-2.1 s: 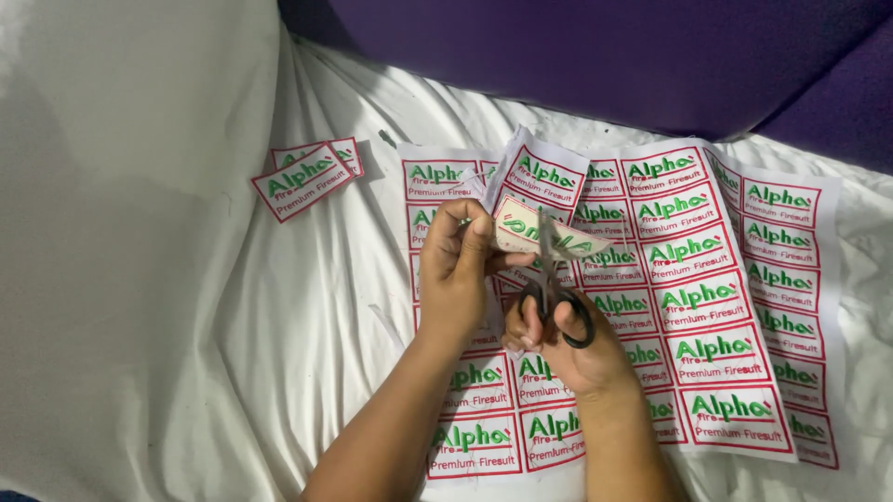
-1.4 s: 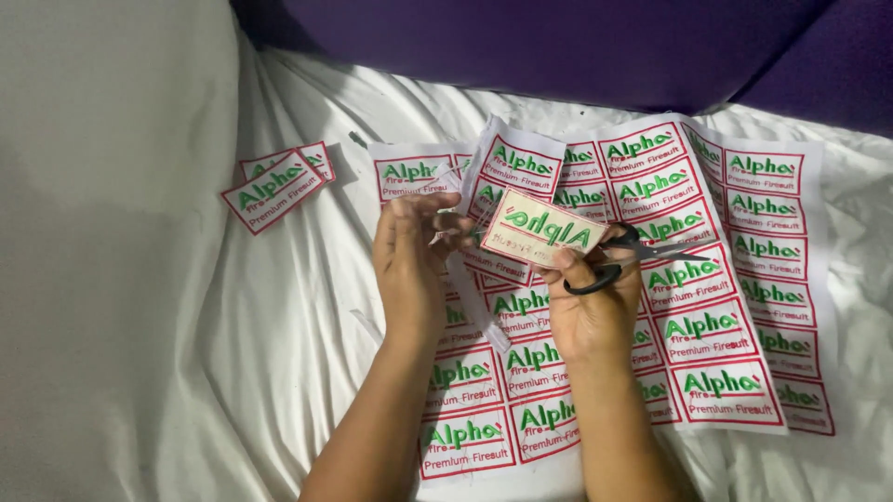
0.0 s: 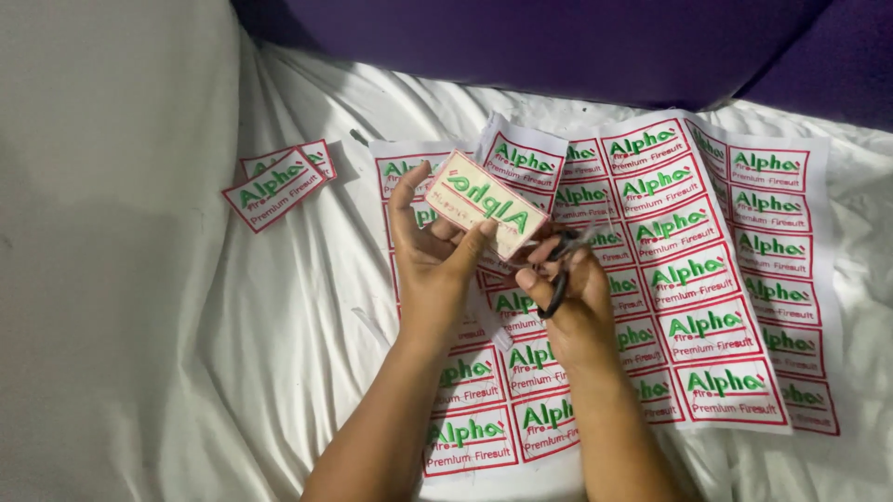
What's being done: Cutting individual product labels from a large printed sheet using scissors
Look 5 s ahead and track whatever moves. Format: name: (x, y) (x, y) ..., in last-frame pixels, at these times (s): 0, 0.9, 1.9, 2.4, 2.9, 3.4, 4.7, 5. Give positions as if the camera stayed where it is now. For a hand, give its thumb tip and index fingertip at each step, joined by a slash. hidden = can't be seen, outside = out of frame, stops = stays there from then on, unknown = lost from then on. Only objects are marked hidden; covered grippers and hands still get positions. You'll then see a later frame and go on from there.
black-handled scissors: (548, 266) (538, 281) (516, 288) (512, 285) (509, 282) (510, 285) (533, 262) (527, 261)
cut-out Alpha label with cream back: (486, 204) (482, 188) (450, 190) (457, 190) (455, 191) (451, 189) (443, 193) (432, 186)
left hand: (488, 223)/(423, 171) (504, 227)/(478, 195) (471, 226)/(454, 201) (474, 228)/(454, 198) (476, 229)/(452, 199) (470, 227)/(449, 202) (466, 222)/(460, 208) (459, 221)/(456, 203)
right hand: (521, 271)/(543, 258) (545, 311)/(535, 327) (518, 325)/(509, 353) (521, 311)/(503, 345) (518, 308)/(502, 341) (523, 303)/(504, 342) (493, 283)/(521, 277) (496, 285)/(533, 251)

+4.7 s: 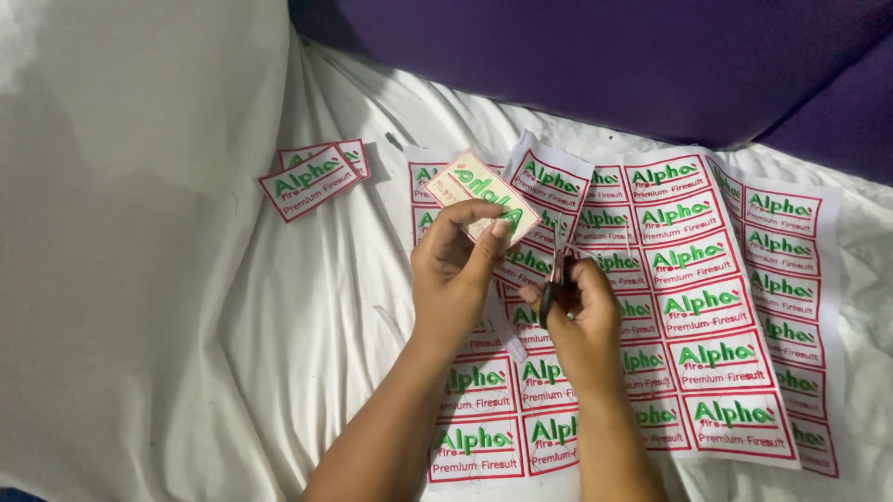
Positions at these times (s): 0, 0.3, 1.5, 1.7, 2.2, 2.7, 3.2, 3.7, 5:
black-handled scissors: (555, 273) (551, 272) (553, 275) (556, 274) (559, 271) (562, 272) (562, 274) (562, 274) (539, 295)
cut-out Alpha label with cream back: (483, 197) (473, 189) (492, 197) (491, 190) (503, 198) (508, 198) (514, 203) (513, 204) (486, 197)
left hand: (501, 227)/(498, 212) (494, 225)/(494, 207) (509, 229)/(507, 219) (503, 234)/(507, 219) (506, 242)/(513, 203) (500, 251)/(514, 199) (501, 261)/(519, 201) (500, 254)/(517, 205) (508, 230)/(504, 224)
right hand: (515, 290)/(542, 288) (518, 293)/(557, 262) (555, 299)/(584, 279) (556, 296)/(584, 280) (560, 294)/(592, 278) (563, 290)/(594, 280) (566, 290)/(595, 281) (567, 292)/(596, 280) (541, 311)/(526, 344)

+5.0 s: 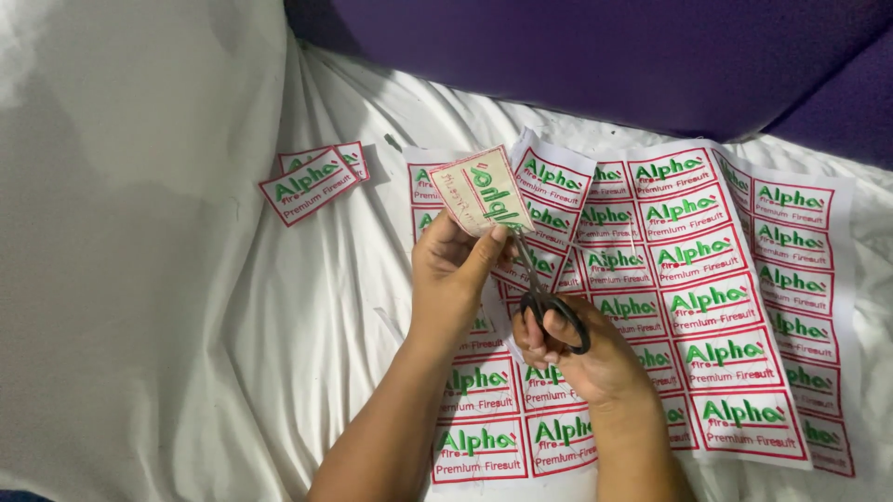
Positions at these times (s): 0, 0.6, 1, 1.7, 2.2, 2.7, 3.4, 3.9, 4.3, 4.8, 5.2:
black-handled scissors: (539, 294) (538, 290) (560, 291) (552, 279) (533, 281) (532, 279) (533, 276) (534, 275) (536, 274) (548, 270) (612, 265)
cut-out Alpha label with cream back: (483, 197) (486, 206) (486, 200) (482, 190) (484, 186) (492, 187) (499, 192) (502, 194) (505, 196) (498, 191) (540, 227)
left hand: (505, 229)/(501, 223) (494, 226)/(496, 228) (499, 225)/(501, 228) (500, 234)/(499, 222) (499, 229)/(498, 223) (496, 229)/(508, 228) (504, 234)/(517, 225) (501, 236)/(513, 229) (503, 236)/(515, 235) (507, 231)/(516, 231) (553, 259)/(557, 260)
right hand: (540, 310)/(526, 344) (546, 299)/(541, 349) (569, 310)/(552, 350) (547, 295)/(532, 320) (509, 306)/(533, 309) (530, 308)/(555, 303) (528, 307)/(557, 304) (529, 306)/(555, 303) (528, 302)/(559, 301) (544, 293)/(569, 298) (569, 274)/(592, 268)

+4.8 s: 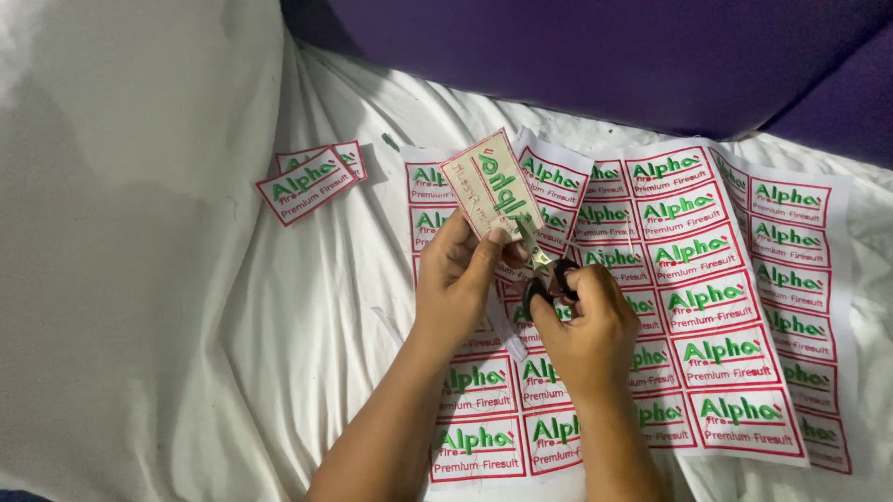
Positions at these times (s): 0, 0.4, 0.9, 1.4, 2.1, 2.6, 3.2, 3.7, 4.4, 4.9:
black-handled scissors: (544, 268) (607, 262) (610, 264) (604, 264) (557, 264) (546, 261) (542, 266) (545, 265) (552, 263) (561, 258)
cut-out Alpha label with cream back: (493, 188) (535, 224) (544, 242) (537, 252) (484, 199) (475, 204) (489, 213) (490, 210) stops
left hand: (502, 228)/(511, 228) (548, 256)/(552, 257) (552, 269)/(545, 270) (554, 277)/(550, 274) (494, 222)/(494, 227) (497, 222)/(490, 228) (496, 226)/(504, 239) (493, 225)/(499, 237) (500, 226)/(504, 250) (493, 226)/(498, 244)
right hand: (540, 290)/(565, 295) (565, 272)/(587, 265) (575, 271)/(597, 266) (568, 271)/(590, 266) (524, 287)/(559, 280) (538, 288)/(567, 282) (538, 290)/(566, 283) (537, 290)/(567, 282) (541, 275)/(577, 280) (533, 278)/(571, 270)

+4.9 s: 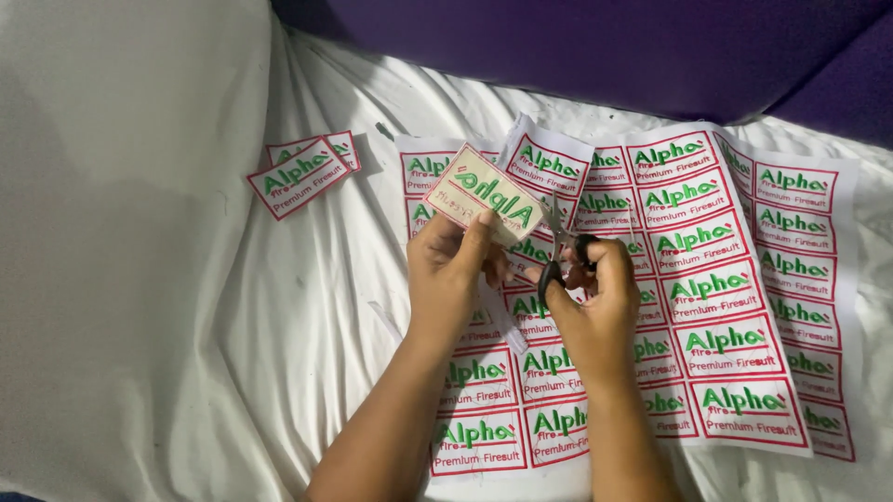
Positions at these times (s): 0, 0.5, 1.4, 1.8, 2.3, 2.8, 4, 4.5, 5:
black-handled scissors: (561, 248) (570, 252) (569, 254) (608, 252) (636, 247) (636, 251) (643, 251) (601, 253) (553, 259)
cut-out Alpha label with cream back: (486, 195) (486, 192) (478, 193) (539, 233) (569, 229) (569, 228) (578, 222) (526, 227) (490, 217)
left hand: (491, 217)/(496, 235) (502, 216)/(494, 216) (506, 217)/(491, 218) (550, 254)/(542, 259) (521, 219)/(508, 223) (540, 235)/(529, 234) (569, 266)/(553, 238) (509, 222)/(495, 185) (483, 208)/(457, 183)
right hand: (533, 269)/(572, 261) (536, 269)/(579, 265) (541, 271)/(580, 266) (570, 265)/(626, 243) (600, 250)/(651, 238) (600, 254)/(657, 243) (607, 248)/(657, 234) (568, 264)/(608, 258) (531, 282)/(569, 278)

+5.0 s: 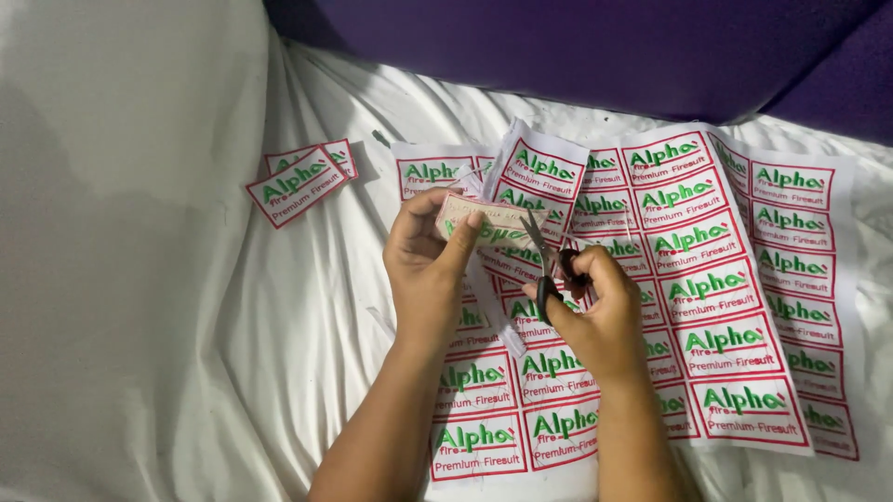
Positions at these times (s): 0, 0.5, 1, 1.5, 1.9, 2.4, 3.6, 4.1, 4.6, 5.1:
black-handled scissors: (550, 264) (547, 267) (546, 266) (568, 277) (555, 291) (553, 291) (550, 292) (550, 293) (547, 295) (547, 283)
cut-out Alpha label with cream back: (486, 223) (484, 220) (484, 224) (495, 236) (493, 250) (495, 253) (486, 251) stops
left hand: (478, 214)/(452, 191) (484, 222)/(465, 209) (489, 224)/(478, 220) (479, 217)/(453, 180) (487, 223)/(472, 186) (491, 224)/(476, 186) (485, 221)/(468, 185) stops
right hand: (529, 287)/(566, 282) (525, 291)/(565, 290) (530, 286)/(568, 290) (538, 298)/(563, 289) (533, 323)/(551, 306) (538, 323)/(555, 313) (534, 323)/(545, 315) (537, 318)/(546, 311) (536, 326)/(541, 315) (536, 311)/(547, 304)

